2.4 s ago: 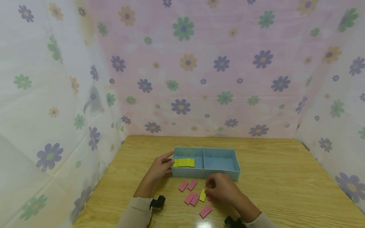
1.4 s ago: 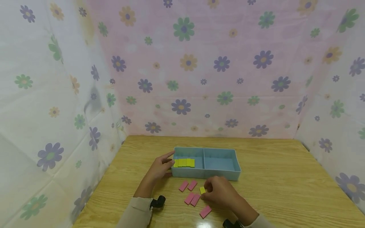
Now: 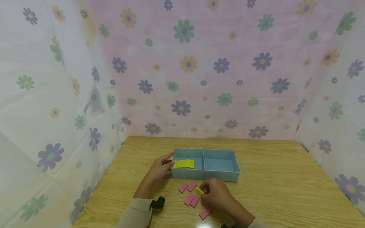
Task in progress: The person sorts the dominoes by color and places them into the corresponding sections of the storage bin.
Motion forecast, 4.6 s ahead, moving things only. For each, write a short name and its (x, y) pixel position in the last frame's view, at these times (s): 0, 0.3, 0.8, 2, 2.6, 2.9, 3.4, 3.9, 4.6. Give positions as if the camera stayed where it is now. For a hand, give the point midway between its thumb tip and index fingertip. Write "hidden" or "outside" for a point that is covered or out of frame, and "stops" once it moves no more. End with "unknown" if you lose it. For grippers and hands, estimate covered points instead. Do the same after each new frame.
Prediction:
yellow domino: (199, 191) (198, 190) (198, 185) (198, 160) (199, 156) (200, 156) (201, 155) (200, 156) (200, 167)
right hand: (204, 196) (203, 194) (203, 188) (202, 159) (203, 155) stops

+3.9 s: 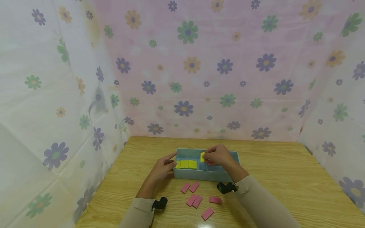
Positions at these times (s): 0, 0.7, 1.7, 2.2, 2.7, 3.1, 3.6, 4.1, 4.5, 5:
yellow domino: (202, 157) (202, 168) (200, 167) stops
left hand: (180, 158) (180, 158) (180, 158) (179, 158) (180, 158) (180, 158) (180, 158) (179, 158) (177, 158) (179, 181)
right hand: (207, 156) (206, 155) (187, 149) (188, 149) (189, 152) (202, 143) (241, 150) (238, 160) stops

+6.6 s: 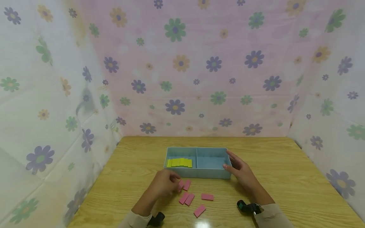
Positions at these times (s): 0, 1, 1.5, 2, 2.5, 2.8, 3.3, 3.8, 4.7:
pink domino: (180, 186) (197, 163) (205, 156) (211, 154) (217, 155) (220, 157) (222, 159) (221, 163) (224, 164)
left hand: (183, 185) (201, 163) (209, 156) (215, 154) (221, 155) (224, 157) (225, 157) (225, 155) (228, 150)

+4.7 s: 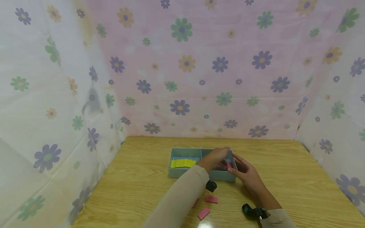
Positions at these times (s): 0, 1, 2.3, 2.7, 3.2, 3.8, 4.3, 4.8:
left hand: (233, 152) (239, 166) (218, 171) (218, 186) (220, 196) (218, 197) stops

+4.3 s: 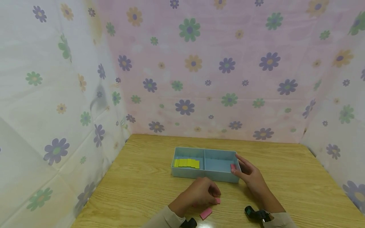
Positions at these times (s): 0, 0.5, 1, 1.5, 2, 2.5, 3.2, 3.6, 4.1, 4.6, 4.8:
pink domino: (217, 200) (215, 198) (215, 197) (217, 190) (219, 183) (220, 175) (223, 163) (224, 161) stops
left hand: (223, 201) (220, 200) (220, 199) (223, 191) (224, 182) (225, 173) (226, 162) (229, 159) (230, 157) stops

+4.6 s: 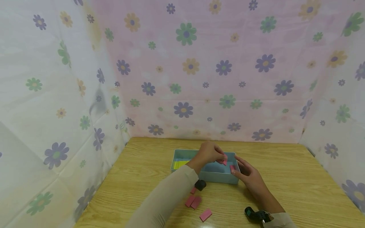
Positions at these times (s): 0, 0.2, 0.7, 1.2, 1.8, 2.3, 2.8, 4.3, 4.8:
pink domino: (225, 160) (225, 161) (225, 163) (224, 164) (226, 170) stops
left hand: (230, 158) (230, 158) (231, 160) (231, 161) (231, 160) (231, 154) (234, 154) (210, 156) (202, 171)

